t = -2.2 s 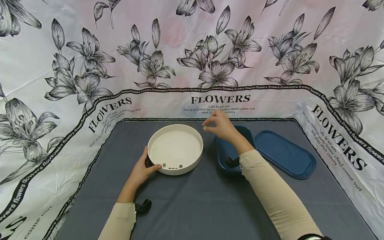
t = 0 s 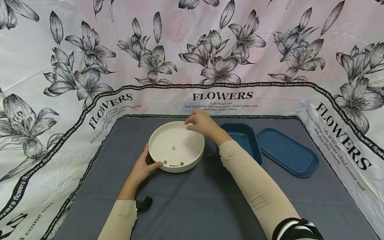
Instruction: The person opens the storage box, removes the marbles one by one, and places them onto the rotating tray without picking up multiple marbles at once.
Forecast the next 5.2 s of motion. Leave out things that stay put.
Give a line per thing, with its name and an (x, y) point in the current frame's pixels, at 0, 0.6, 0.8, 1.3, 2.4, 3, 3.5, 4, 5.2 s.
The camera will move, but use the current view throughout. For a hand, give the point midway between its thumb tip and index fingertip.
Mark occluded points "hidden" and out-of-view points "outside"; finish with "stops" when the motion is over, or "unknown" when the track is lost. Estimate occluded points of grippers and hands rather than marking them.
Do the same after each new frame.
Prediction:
green glass marble: (241, 134) (241, 134) (241, 134) (241, 134) (241, 135) (241, 135) (238, 127) (228, 125) (190, 128)
right hand: (189, 126) (220, 120) (229, 120) (238, 125) (242, 134) (242, 133) (239, 126) (229, 123) (196, 128)

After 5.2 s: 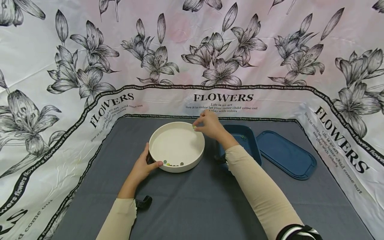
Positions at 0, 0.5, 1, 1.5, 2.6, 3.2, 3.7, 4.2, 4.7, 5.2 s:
green glass marble: (194, 127) (182, 131) (176, 138) (170, 163) stops
right hand: (197, 128) (185, 132) (179, 138) (185, 132) (231, 121) (242, 124) (244, 130) (244, 134) (245, 136) (244, 137)

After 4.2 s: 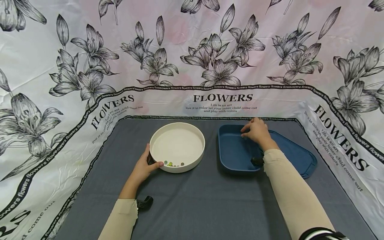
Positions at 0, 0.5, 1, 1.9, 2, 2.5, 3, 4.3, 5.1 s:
teal glass marble: (244, 137) (243, 139) (243, 139) (237, 126) (234, 125) (217, 129) (197, 130) (172, 137) (173, 152)
right hand: (244, 133) (245, 136) (244, 137) (239, 124) (236, 124) (218, 127) (200, 130) (177, 137) (190, 129)

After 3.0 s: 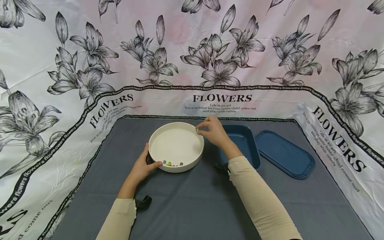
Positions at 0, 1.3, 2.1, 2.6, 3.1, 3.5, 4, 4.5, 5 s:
teal glass marble: (197, 130) (174, 138) (170, 160) stops
right hand: (199, 130) (176, 137) (189, 129) (208, 125) (225, 124) (238, 124) (245, 129) (245, 132) (245, 136)

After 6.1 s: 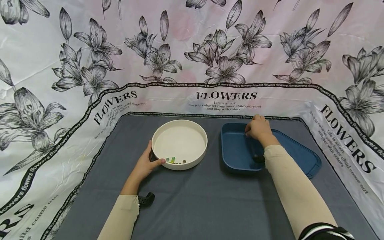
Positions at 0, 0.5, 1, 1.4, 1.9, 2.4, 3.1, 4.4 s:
clear bluish glass marble: (247, 135) (242, 126) (234, 124) (224, 126) (211, 128) (198, 129) (185, 133) (182, 146)
right hand: (248, 132) (244, 124) (236, 123) (226, 125) (212, 127) (200, 129) (187, 133) (186, 135)

